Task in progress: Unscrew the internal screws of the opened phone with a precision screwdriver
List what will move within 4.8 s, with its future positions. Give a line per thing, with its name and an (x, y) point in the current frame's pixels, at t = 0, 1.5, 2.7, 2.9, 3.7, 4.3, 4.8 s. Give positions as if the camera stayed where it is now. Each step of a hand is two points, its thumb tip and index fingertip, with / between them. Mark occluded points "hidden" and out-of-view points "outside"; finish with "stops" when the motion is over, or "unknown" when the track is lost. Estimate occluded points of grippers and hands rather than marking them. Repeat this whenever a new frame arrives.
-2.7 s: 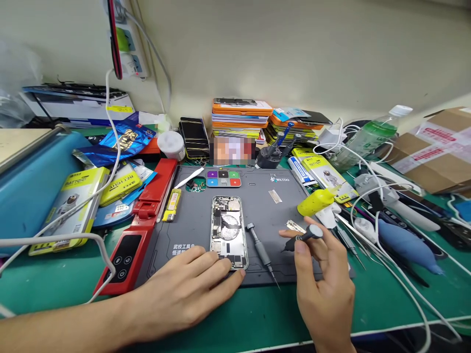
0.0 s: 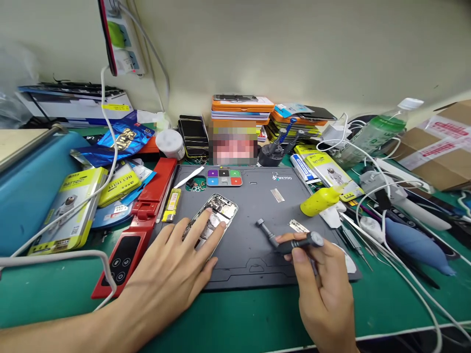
opened smartphone: (211, 227) (224, 252) (226, 251) stops
gray precision screwdriver: (296, 244) (272, 247) (270, 247) (270, 246) (264, 248) (260, 254) (266, 251)
left hand: (211, 252)/(223, 223) (215, 294)/(251, 268) (221, 290)/(250, 267) (218, 291)/(249, 268) (217, 291)/(250, 267) (214, 289)/(249, 263) (241, 256)/(241, 245)
right hand: (294, 252)/(292, 235) (266, 254)/(284, 229) (265, 254)/(284, 229) (265, 253)/(282, 227) (263, 252)/(274, 230) (265, 263)/(269, 234) (271, 262)/(276, 233)

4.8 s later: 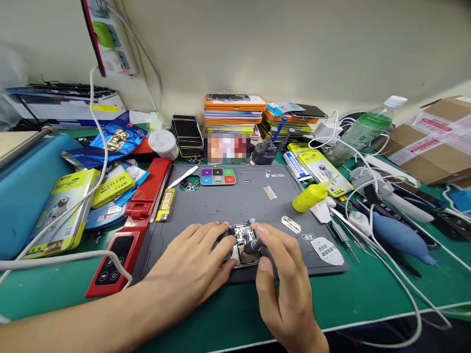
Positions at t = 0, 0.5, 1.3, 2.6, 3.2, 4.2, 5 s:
gray precision screwdriver: (255, 246) (256, 245) (277, 245) (259, 246) (266, 259) (267, 240) (264, 238)
left hand: (233, 252)/(233, 241) (229, 251)/(233, 241) (229, 266)/(232, 264) (231, 278)/(235, 275) (232, 264)/(231, 262) (231, 277)/(236, 275) (231, 277)/(235, 276)
right hand: (261, 256)/(262, 228) (252, 254)/(268, 230) (267, 250)/(294, 225) (261, 258)/(268, 230) (262, 264)/(280, 239) (261, 246)/(277, 222) (267, 251)/(274, 221)

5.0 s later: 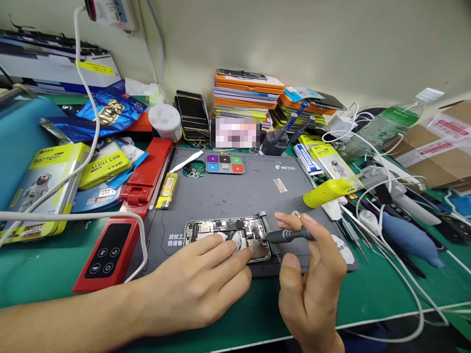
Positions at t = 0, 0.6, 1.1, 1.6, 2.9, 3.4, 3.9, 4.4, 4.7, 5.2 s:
gray precision screwdriver: (286, 235) (283, 237) (286, 269) (307, 253) (267, 239) (274, 239) (301, 256) (291, 269) (299, 273) (297, 272)
left hand: (247, 277)/(247, 273) (245, 273)/(246, 270) (246, 259)/(241, 261) (247, 260)/(242, 265) (250, 305)/(243, 298) (252, 283)/(236, 288) (246, 269)/(249, 267) (246, 267)/(248, 265) (247, 268)/(245, 266) (248, 270)/(245, 268)
right hand: (283, 248)/(306, 218) (271, 244)/(309, 223) (274, 270)/(314, 247) (285, 255)/(341, 234) (263, 245)/(286, 226) (272, 252)/(297, 228) (286, 264)/(338, 240) (281, 274)/(333, 256) (286, 277)/(342, 258) (285, 276)/(335, 257)

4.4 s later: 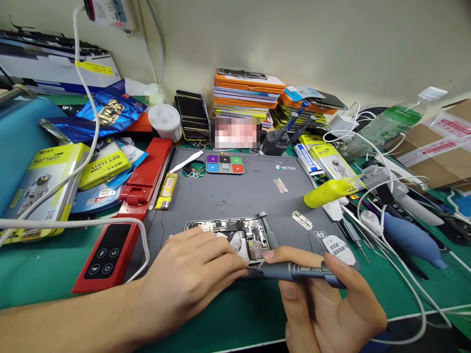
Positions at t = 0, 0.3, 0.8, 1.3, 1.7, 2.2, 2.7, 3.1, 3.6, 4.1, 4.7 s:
gray precision screwdriver: (291, 271) (299, 275) (297, 273) (298, 274) (296, 274) (299, 273) (298, 272) (300, 272) (309, 268) (312, 268) (313, 268)
left hand: (246, 268)/(248, 266) (247, 269)/(245, 267) (248, 271)/(245, 269) (248, 273)/(245, 270) (248, 273)/(245, 270) (247, 272)/(246, 270) (248, 275)/(247, 271) (249, 273)/(246, 271) (245, 261)/(247, 275) stops
right hand: (281, 275)/(334, 257) (286, 278)/(343, 260) (285, 277)/(336, 259) (286, 276)/(336, 258) (288, 276)/(338, 261) (289, 276)/(336, 255) (287, 277)/(335, 256) (290, 274)/(335, 250) (309, 272)/(362, 234) (312, 270)/(352, 244) (309, 267)/(352, 246)

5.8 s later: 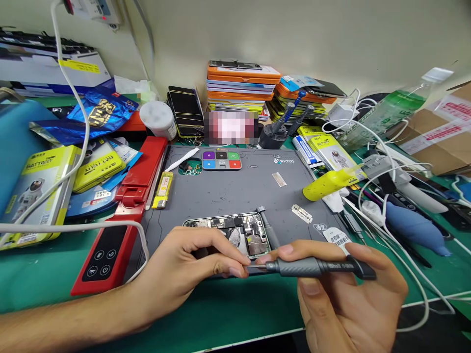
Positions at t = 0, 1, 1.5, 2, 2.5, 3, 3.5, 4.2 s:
gray precision screwdriver: (309, 267) (310, 265) (309, 265) (303, 266) (297, 268) (292, 267) (303, 271) (296, 227)
left hand: (245, 263)/(250, 269) (248, 263)/(251, 269) (246, 258)/(248, 260) (242, 252)/(243, 253) (244, 250)/(241, 251) (246, 256)/(243, 257) (249, 256)/(251, 266) (254, 316)/(251, 317)
right hand: (308, 266)/(351, 245) (306, 264)/(350, 243) (303, 263)/(353, 260) (299, 266)/(347, 286) (291, 265)/(336, 290) (288, 267)/(326, 288) (300, 267)/(338, 276) (282, 235)/(331, 194)

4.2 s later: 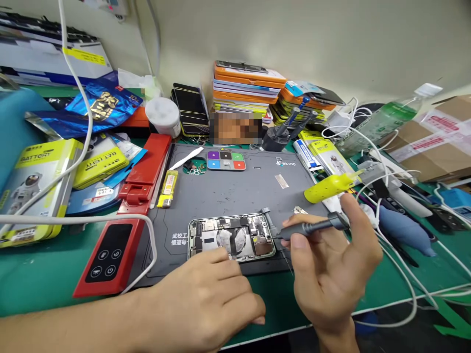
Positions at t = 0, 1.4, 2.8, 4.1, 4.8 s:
gray precision screwdriver: (306, 228) (283, 226) (283, 235) (338, 251) (320, 253)
left hand: (266, 315)/(260, 317) (255, 292)/(248, 294) (267, 277)/(262, 285) (258, 263)/(259, 268) (260, 265)/(264, 268)
right hand: (289, 236)/(344, 198) (272, 239)/(304, 207) (298, 247)/(305, 219) (311, 247)/(390, 217) (306, 252)/(363, 214)

